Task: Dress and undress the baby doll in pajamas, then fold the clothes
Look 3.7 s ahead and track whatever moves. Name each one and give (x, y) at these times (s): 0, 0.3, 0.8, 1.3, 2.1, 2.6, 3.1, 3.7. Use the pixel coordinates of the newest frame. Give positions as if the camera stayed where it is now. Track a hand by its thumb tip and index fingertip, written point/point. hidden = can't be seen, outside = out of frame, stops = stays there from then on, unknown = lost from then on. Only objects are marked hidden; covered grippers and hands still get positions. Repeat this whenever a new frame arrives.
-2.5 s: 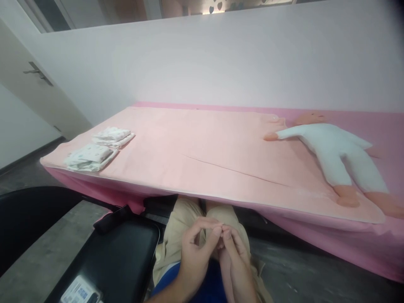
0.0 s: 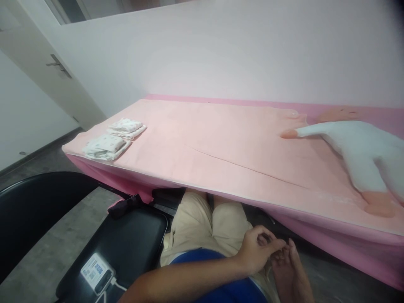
left hand: (287, 241)/(278, 245) (289, 244)/(277, 244) (286, 245)/(276, 239) (281, 249)/(275, 243) (267, 245)/(262, 239) (253, 231)/(255, 231) (242, 223)/(241, 225) (228, 220)/(229, 220)
right hand: (289, 246)/(279, 241) (283, 244)/(272, 246) (278, 244)/(271, 240) (270, 244)/(257, 242) (269, 245)/(260, 236) (256, 236)/(253, 229) (246, 230)/(244, 220) (235, 221)/(225, 212)

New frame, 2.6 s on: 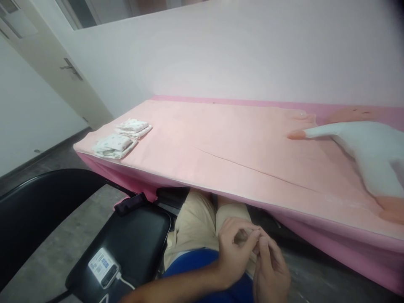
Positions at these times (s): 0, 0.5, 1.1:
left hand: (257, 233)/(259, 232) (246, 224)/(245, 226) (232, 220)/(233, 220)
right hand: (260, 238)/(258, 230) (251, 231)/(248, 222) (239, 221)/(228, 213)

